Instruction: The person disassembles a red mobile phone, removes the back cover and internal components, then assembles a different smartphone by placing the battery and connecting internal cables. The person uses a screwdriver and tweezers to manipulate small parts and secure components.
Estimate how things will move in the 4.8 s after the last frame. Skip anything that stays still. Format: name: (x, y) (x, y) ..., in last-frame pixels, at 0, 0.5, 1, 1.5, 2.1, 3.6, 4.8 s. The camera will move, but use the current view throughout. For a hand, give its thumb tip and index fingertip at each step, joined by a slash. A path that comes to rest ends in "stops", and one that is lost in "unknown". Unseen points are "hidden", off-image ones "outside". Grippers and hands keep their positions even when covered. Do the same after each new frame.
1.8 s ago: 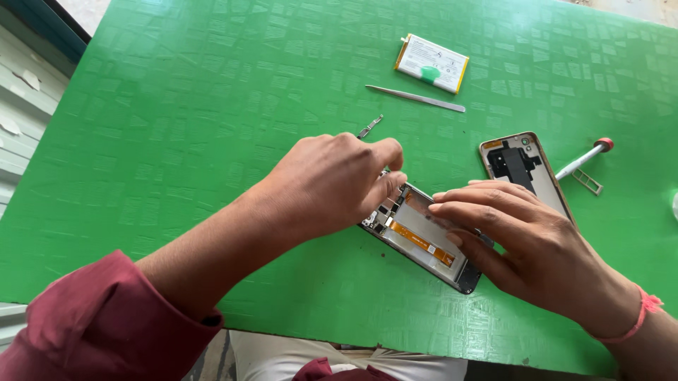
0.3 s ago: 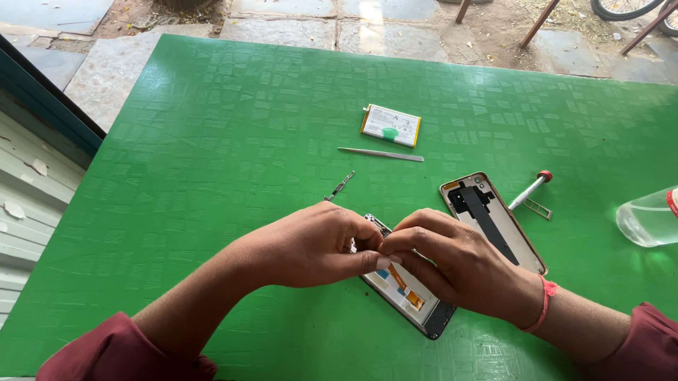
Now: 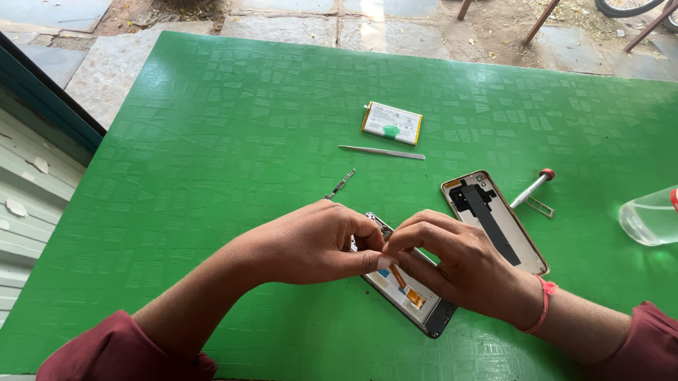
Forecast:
opened smartphone body: (404, 282) (404, 282) (404, 282) (404, 282) (393, 255) (393, 258) (394, 261)
left hand: (383, 264)/(376, 263) (384, 255)/(385, 255) (373, 244)/(373, 239) (377, 253)/(385, 236) (367, 228)/(357, 210) (364, 242)/(360, 213) (363, 240)/(358, 213)
right hand: (392, 262)/(393, 251) (405, 261)/(400, 248) (400, 250)/(396, 232) (392, 273)/(397, 247) (386, 275)/(388, 258) (385, 276)/(369, 249) (398, 253)/(375, 227)

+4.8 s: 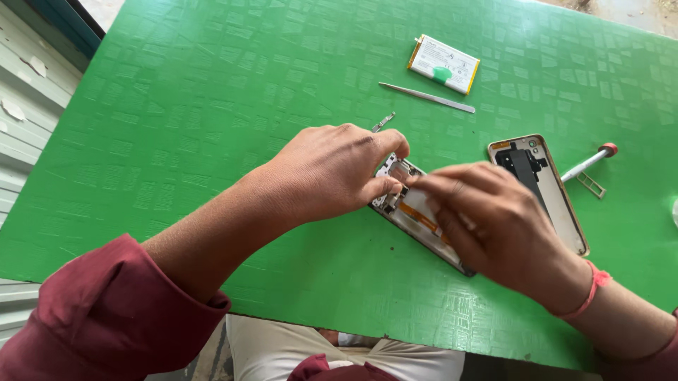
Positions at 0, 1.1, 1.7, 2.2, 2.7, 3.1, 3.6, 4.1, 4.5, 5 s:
opened smartphone body: (426, 217) (408, 224) (434, 221) (434, 221) (434, 221) (434, 221) (434, 221) (434, 221) (429, 227) (435, 228)
white phone battery: (444, 65) (444, 65) (444, 65) (444, 65) (444, 65) (444, 65) (464, 37) (596, 77) (476, 199) (454, 225)
left hand: (395, 192)/(390, 161) (389, 195)/(387, 151) (407, 158)/(394, 147) unknown
right hand: (436, 210)/(415, 179) (441, 254)/(414, 233) (454, 230)/(437, 167) (613, 91)/(619, 63) outside (504, 81)/(510, 36) (458, 69)/(476, 30) (593, 103)/(605, 42) (495, 206)/(468, 173) (467, 243)/(458, 177)

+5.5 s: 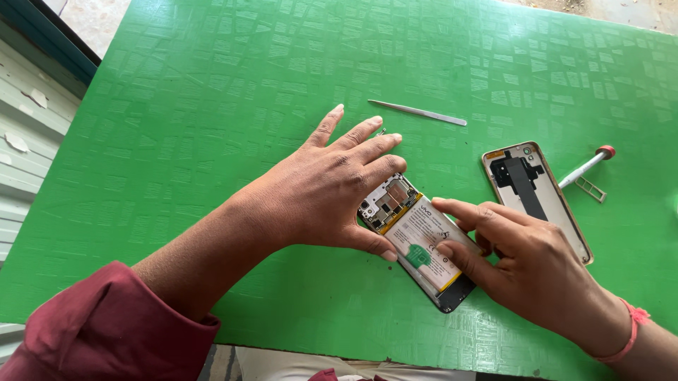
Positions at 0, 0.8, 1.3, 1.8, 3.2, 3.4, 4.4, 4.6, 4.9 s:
opened smartphone body: (416, 242) (425, 281) (431, 291) (430, 290) (426, 276) (428, 262) stops
white phone battery: (428, 243) (433, 286) (438, 296) (436, 294) (437, 277) (440, 263) stops
thin metal bracket: (380, 135) (380, 135) (380, 135) (380, 135) (380, 135) (380, 135) (375, 155) (381, 155) (386, 150)
phone back cover: (536, 201) (536, 201) (536, 201) (536, 201) (536, 201) (536, 201) (536, 201) (536, 201) (505, 184)
red-capped screwdriver: (584, 168) (584, 168) (584, 168) (584, 168) (584, 168) (584, 168) (584, 168) (584, 168) (592, 141)
left hand: (390, 264)/(395, 161) (400, 315)/(398, 196) (407, 323)/(404, 210) (404, 323)/(407, 211) (426, 325)/(393, 215) (416, 235)/(366, 183) (354, 166)/(339, 161) (360, 164)/(342, 161) (363, 166)/(347, 160)
right hand: (444, 254)/(438, 204) (432, 286)/(436, 253) (438, 284)/(412, 255) (433, 288)/(407, 253) (433, 289)/(411, 256) (504, 225)/(479, 211) (559, 170)/(577, 180) (543, 186)/(562, 192) (521, 183)/(540, 188)

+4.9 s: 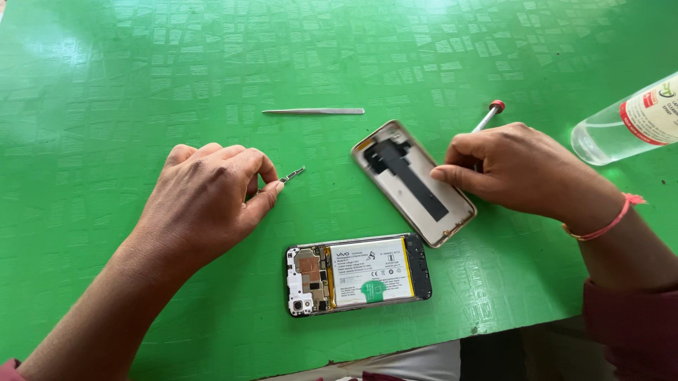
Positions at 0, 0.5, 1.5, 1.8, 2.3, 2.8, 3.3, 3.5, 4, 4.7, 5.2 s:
thin metal bracket: (284, 179) (288, 183) (330, 210) (333, 215) (345, 192) (340, 195) (343, 198) (340, 195) (336, 197) (348, 206) (339, 230)
phone back cover: (414, 183) (396, 188) stops
red-capped screwdriver: (482, 125) (467, 149) (479, 135) stops
left hand: (278, 192)/(262, 189) (286, 194)/(270, 186) (324, 207)/(320, 213) (328, 214)/(327, 220) (308, 197)/(324, 215) (301, 196)/(314, 219) (313, 198)/(313, 209) (308, 191)/(307, 202) (301, 184)/(306, 196) (324, 223)/(325, 212) (328, 232)/(322, 219)
right hand: (435, 173)/(456, 172) (456, 132)/(463, 132) (405, 187)/(397, 175) (350, 218)/(340, 202) (375, 188)/(378, 177) (373, 200)/(371, 188) (374, 200)/(370, 181) (373, 203)/(370, 180) (375, 203)/(374, 185) (376, 200)/(377, 185) (369, 242)/(368, 227)

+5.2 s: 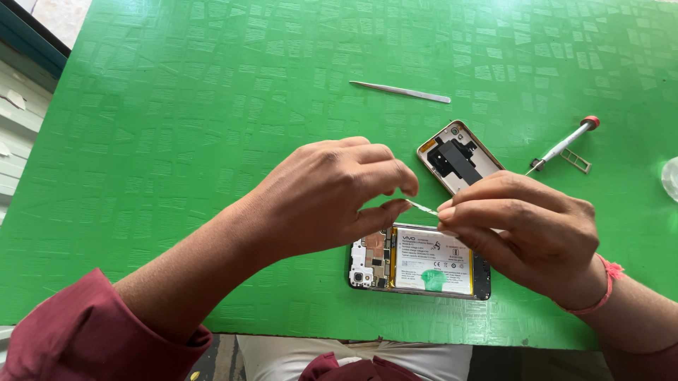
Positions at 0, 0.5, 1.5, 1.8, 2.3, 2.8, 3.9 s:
thin metal bracket: (423, 207) (421, 187) (410, 248) (411, 253) (407, 246) (400, 250) (390, 254)
left hand: (407, 208)/(400, 194) (406, 180)/(404, 188) (409, 243)/(407, 239) (410, 243)/(412, 241) (403, 209)/(393, 212) (354, 289)/(375, 213) (357, 289)/(377, 214)
right hand: (449, 226)/(454, 210) (446, 238)/(440, 225) (433, 223)/(432, 205) (426, 227)/(427, 214) (425, 225)/(428, 216) (416, 233)/(414, 219) (403, 236)/(397, 220)

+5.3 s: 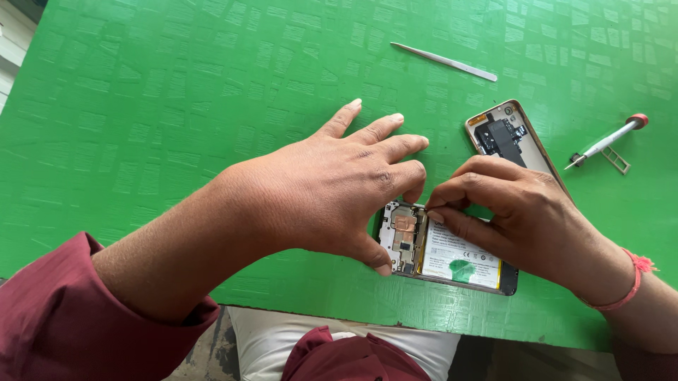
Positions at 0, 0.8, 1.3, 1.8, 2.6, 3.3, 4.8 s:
thin metal bracket: (418, 240) (412, 239) (415, 241) (422, 241) (418, 242) (414, 233) (412, 222)
red-capped screwdriver: (608, 140) (608, 140) (608, 140) (608, 140) (608, 140) (631, 121) outside
left hand: (379, 277)/(408, 194) (395, 268)/(409, 182) (398, 237)/(410, 178) (402, 232)/(404, 191) (421, 238)/(408, 182) (416, 235)/(402, 184) (417, 228)/(425, 188)
right hand: (439, 220)/(435, 203) (434, 225)/(428, 206) (445, 219)/(433, 201) (468, 272)/(422, 260) (634, 115)/(616, 101) (613, 108)/(625, 103) (650, 162)/outside

